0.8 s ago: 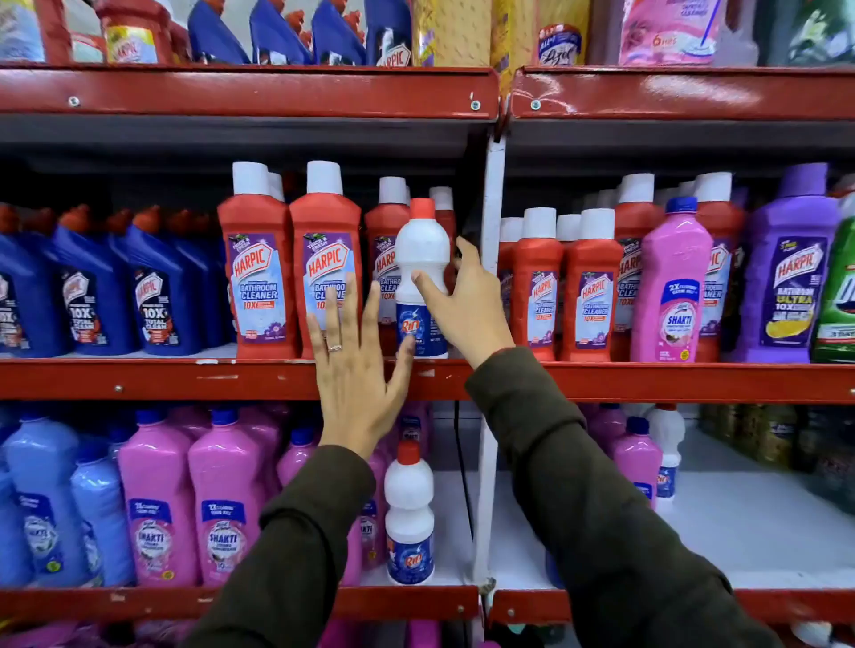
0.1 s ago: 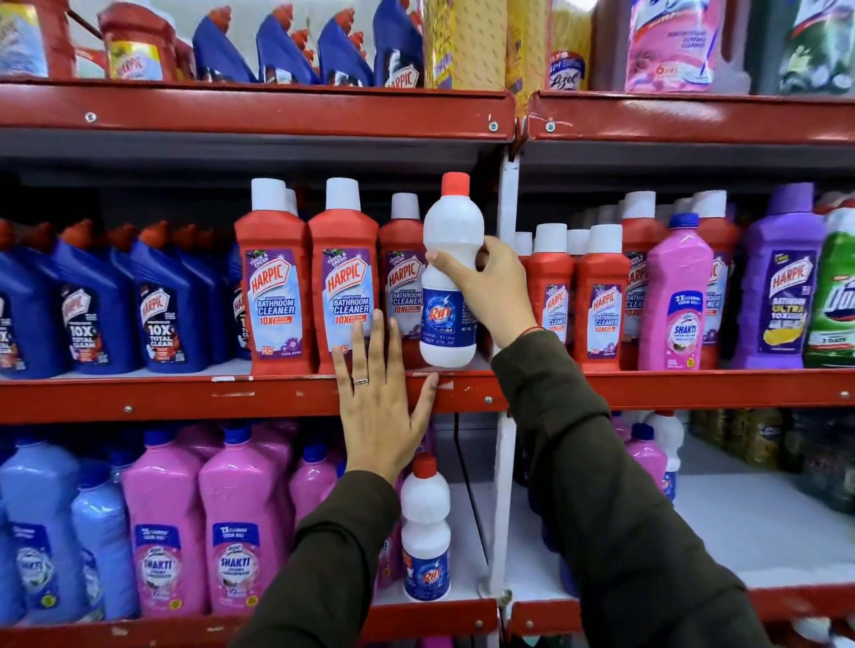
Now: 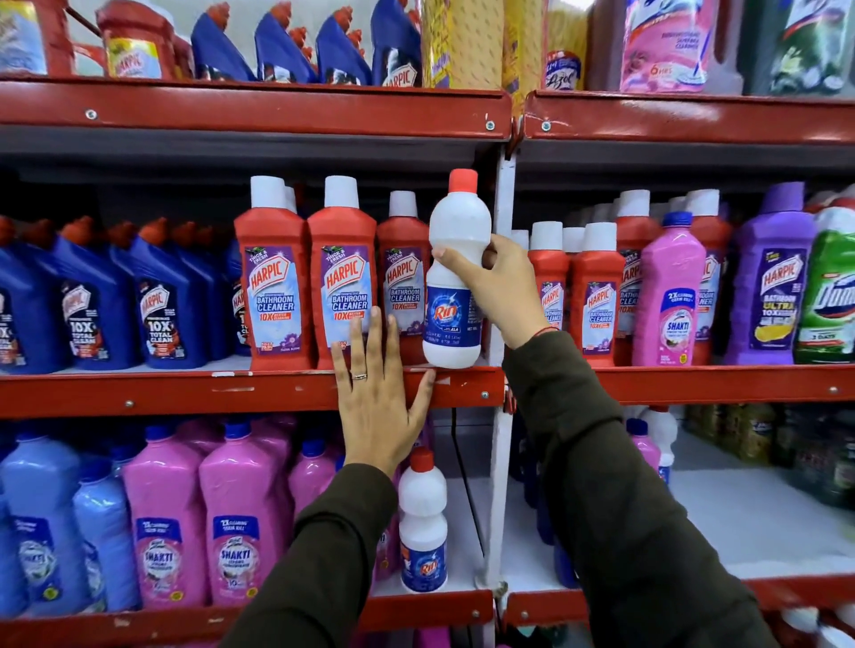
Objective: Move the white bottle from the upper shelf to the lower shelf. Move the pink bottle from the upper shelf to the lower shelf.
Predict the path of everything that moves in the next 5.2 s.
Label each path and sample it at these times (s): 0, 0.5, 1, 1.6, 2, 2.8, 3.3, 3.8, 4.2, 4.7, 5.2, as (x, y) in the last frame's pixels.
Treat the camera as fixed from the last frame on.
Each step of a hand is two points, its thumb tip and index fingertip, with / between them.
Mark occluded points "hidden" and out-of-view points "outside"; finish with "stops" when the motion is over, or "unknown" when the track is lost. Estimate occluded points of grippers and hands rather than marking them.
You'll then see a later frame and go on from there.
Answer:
white bottle with red cap: (457, 270) (576, 342) (712, 453) (723, 476) (696, 472) (688, 471) stops
white bottle with red cap: (422, 522) (422, 522) (422, 522) (422, 522) (422, 522) (422, 522) (422, 522) (424, 517) (442, 501) (536, 540) (732, 503)
left hand: (425, 366)/(383, 317) (489, 391)/(457, 342) (593, 516)/(557, 467) (588, 564)/(530, 533) (586, 565)/(529, 531) (594, 564)/(541, 518) (475, 571)/(436, 517) (438, 633)/(394, 573) (442, 637)/(394, 575) (480, 626)/(443, 568) (591, 602)/(537, 558)
right hand: (439, 250)/(460, 245) (560, 328)/(573, 306) (700, 446)/(692, 410) (717, 484)/(722, 458) (690, 476)/(693, 452) (692, 491)/(714, 453) (549, 530)/(547, 487) (410, 526)/(425, 494) (434, 508)/(446, 475) (527, 548)/(535, 494) (712, 503)/(716, 465)

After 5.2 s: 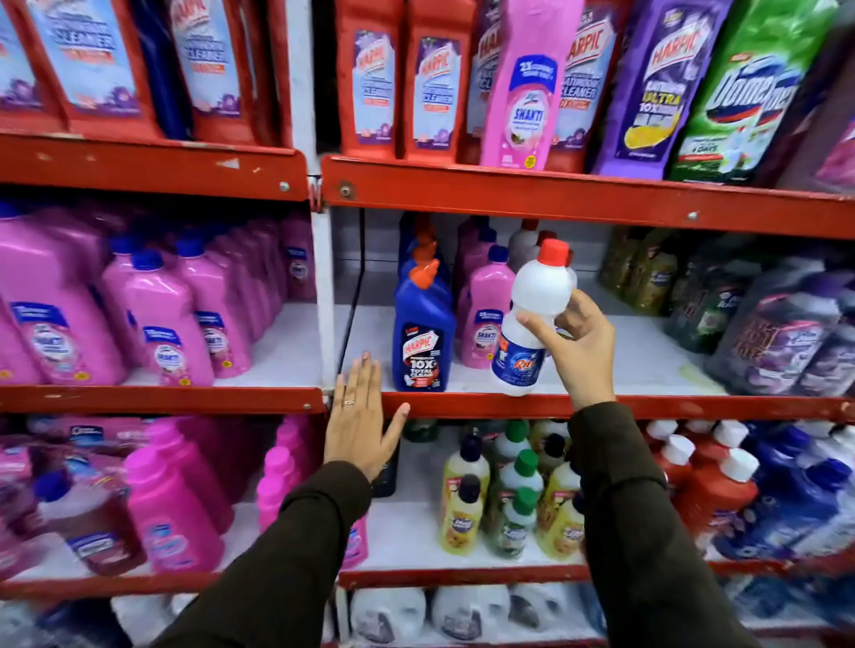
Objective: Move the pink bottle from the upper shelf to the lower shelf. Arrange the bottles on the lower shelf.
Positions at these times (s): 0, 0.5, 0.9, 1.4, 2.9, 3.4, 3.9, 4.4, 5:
white bottle with red cap: (533, 319) (568, 331) (572, 332) stops
pink Shakti bottle with blue cap: (529, 78) (529, 78) (529, 78) (529, 78) (568, 56) (516, 272) (502, 325) stops
left hand: (404, 401)/(374, 367) (411, 400)/(371, 365) (409, 401)/(371, 367) (447, 314)/(421, 251) (437, 208)/(408, 138) (404, 322)/(373, 267) (405, 398)/(375, 366) (404, 396)/(377, 365) (402, 336)/(394, 323)
right hand: (523, 321)/(547, 290) (559, 336)/(576, 303) (563, 339)/(582, 303) (574, 236)/(604, 189) (580, 81)/(577, 63) (529, 292)/(529, 269) (512, 344)/(515, 325) (509, 348)/(511, 327) (474, 348)/(474, 331)

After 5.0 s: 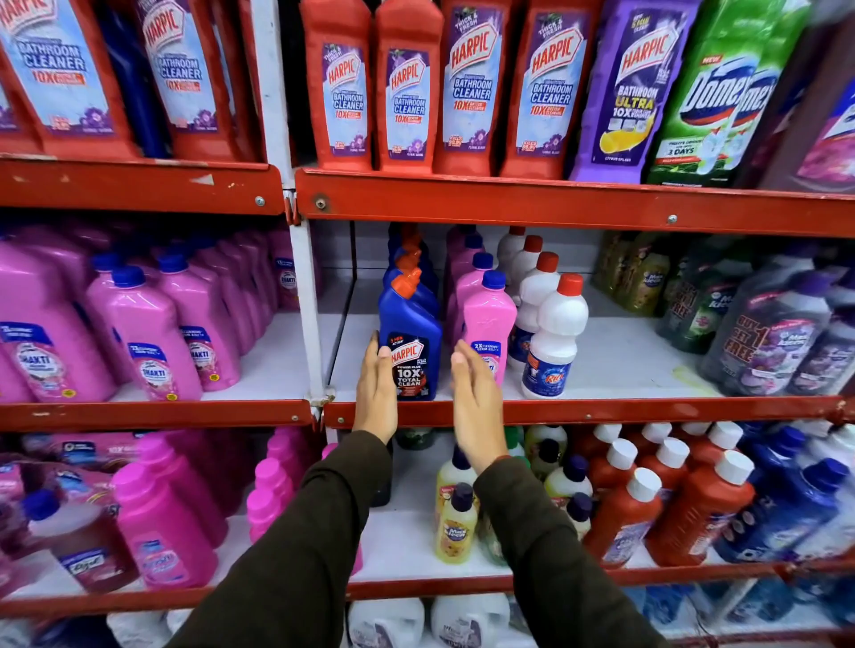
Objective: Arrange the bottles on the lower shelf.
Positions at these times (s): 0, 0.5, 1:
left hand: (387, 346)/(381, 333) (395, 338)/(388, 328) (456, 368)/(458, 344)
right hand: (458, 357)/(459, 339) (436, 359)/(435, 352) (518, 369)/(514, 357)

